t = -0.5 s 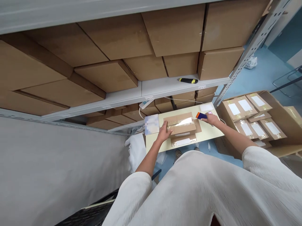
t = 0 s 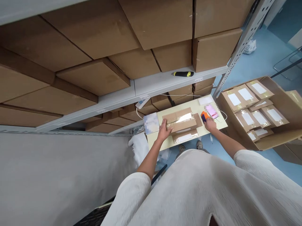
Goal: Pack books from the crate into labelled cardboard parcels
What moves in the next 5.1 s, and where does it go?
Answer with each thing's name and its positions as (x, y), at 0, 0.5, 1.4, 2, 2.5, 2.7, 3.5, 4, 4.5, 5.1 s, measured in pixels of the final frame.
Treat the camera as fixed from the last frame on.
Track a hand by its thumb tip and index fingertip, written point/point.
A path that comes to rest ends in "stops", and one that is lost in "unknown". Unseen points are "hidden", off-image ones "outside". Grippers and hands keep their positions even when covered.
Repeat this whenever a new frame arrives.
small cardboard box: (182, 122) (182, 122) (180, 121) (177, 118) (179, 121) (178, 120) (174, 117) (175, 116) (175, 117) (177, 118)
left hand: (172, 127)/(166, 118) (172, 127)/(167, 118) (164, 118)/(164, 115) (162, 122)/(159, 119) (165, 118)/(160, 115) (164, 117)/(156, 114) (160, 119)/(159, 115) (163, 121)/(164, 122) (171, 133)/(168, 121) (171, 131)/(165, 119)
right hand: (203, 123)/(204, 120) (198, 117)/(200, 114) (192, 111)/(192, 111) (192, 114)/(193, 115) (189, 109)/(190, 107) (188, 109)/(190, 105) (188, 111)/(187, 106) (187, 110)/(187, 108) (184, 121)/(180, 105) (185, 124)/(180, 106)

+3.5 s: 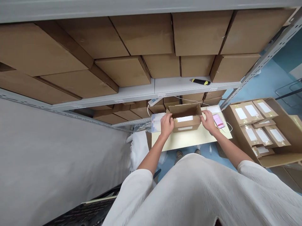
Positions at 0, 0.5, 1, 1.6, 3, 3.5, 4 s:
pale lavender book: (157, 122) (157, 122) (157, 122) (157, 122) (160, 122) (156, 120) (166, 108)
left hand: (172, 118)/(172, 114) (173, 121)/(174, 123) (178, 134)/(177, 123) (179, 133)/(175, 120) (155, 122)/(152, 121) (153, 119)/(150, 118) (158, 110)/(156, 107)
right hand: (200, 115)/(199, 111) (198, 114)/(197, 113) (192, 124)/(191, 109) (193, 128)/(190, 111) unknown

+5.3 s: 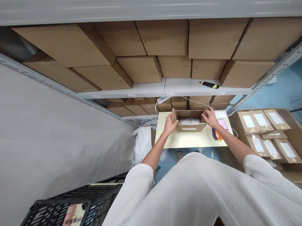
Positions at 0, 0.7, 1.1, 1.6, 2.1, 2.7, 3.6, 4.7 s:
small cardboard box: (190, 121) (190, 119) (191, 120) (188, 121) (184, 120) stops
orange and blue tape dispenser: (217, 134) (217, 134) (217, 134) (217, 134) (217, 134) (215, 130) (189, 112) (195, 114)
left hand: (177, 121)/(173, 114) (181, 121)/(178, 116) (180, 119)/(180, 113) (175, 120)/(177, 116) (184, 125)/(183, 118) (185, 126)/(183, 118) (185, 125)/(184, 118) (182, 118)/(182, 115)
right hand: (202, 114)/(203, 111) (199, 110)/(202, 104) (200, 117)/(200, 114) (198, 121)/(198, 115) (195, 121)/(195, 116) (212, 135)/(214, 134) (196, 112)/(194, 112) (196, 121)/(196, 115)

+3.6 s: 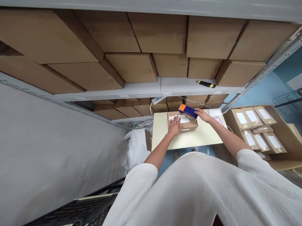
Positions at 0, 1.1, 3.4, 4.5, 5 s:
orange and blue tape dispenser: (188, 112) (195, 114) (173, 116) (173, 116) (176, 117)
left hand: (183, 125)/(181, 118) (180, 118)/(181, 116) (164, 121)/(159, 118) (167, 123)/(166, 119) (172, 123)/(171, 114)
right hand: (194, 112)/(192, 112) (194, 121)/(194, 115) (186, 119)/(186, 114) (187, 119)/(186, 115) (188, 120)/(187, 115)

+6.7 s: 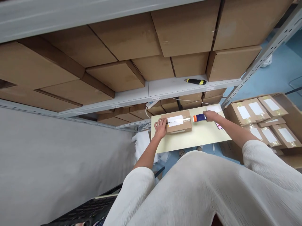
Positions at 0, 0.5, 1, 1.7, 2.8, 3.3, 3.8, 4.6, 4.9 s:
orange and blue tape dispenser: (200, 118) (197, 118) (199, 107) (167, 87) stops
left hand: (165, 128)/(167, 118) (166, 128)/(167, 117) (165, 126)/(166, 118) (164, 126)/(166, 119) (201, 121)/(204, 118) (205, 121)/(207, 118) (205, 122)/(206, 120) (211, 109)/(213, 110) (209, 111)/(210, 111)
right hand: (208, 121)/(204, 117) (203, 121)/(199, 117) (199, 113)/(204, 107) (173, 87)/(171, 83) (219, 113)/(217, 113) (210, 111)/(210, 111) (207, 110)/(210, 110) (215, 106)/(215, 107) (220, 107)/(219, 108)

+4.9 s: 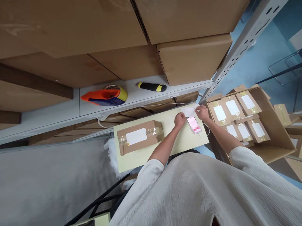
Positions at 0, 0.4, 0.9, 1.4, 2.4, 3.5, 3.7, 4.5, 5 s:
small cardboard box: (140, 136) (140, 136) (140, 136) (140, 136) (140, 136) (141, 139) (141, 139) (142, 139) (174, 142)
white shipping label: (189, 112) (189, 111) (179, 112) (169, 122) (136, 139) (138, 139) (138, 139) (140, 140) (172, 144)
left hand: (183, 116)/(185, 117) (177, 118)/(179, 117) (172, 119)/(173, 119) (163, 124)/(163, 125) (127, 142)/(123, 137) (133, 147)/(136, 138) (137, 148)/(136, 136) (135, 149)/(126, 139) (164, 152)/(159, 139)
right hand: (196, 110)/(195, 111) (204, 110)/(204, 110) (206, 111)/(205, 110) (174, 125)/(174, 118) (143, 136)/(145, 130) (141, 141)/(141, 134) (138, 148)/(140, 135) (152, 144)/(158, 129) (184, 153)/(193, 142)

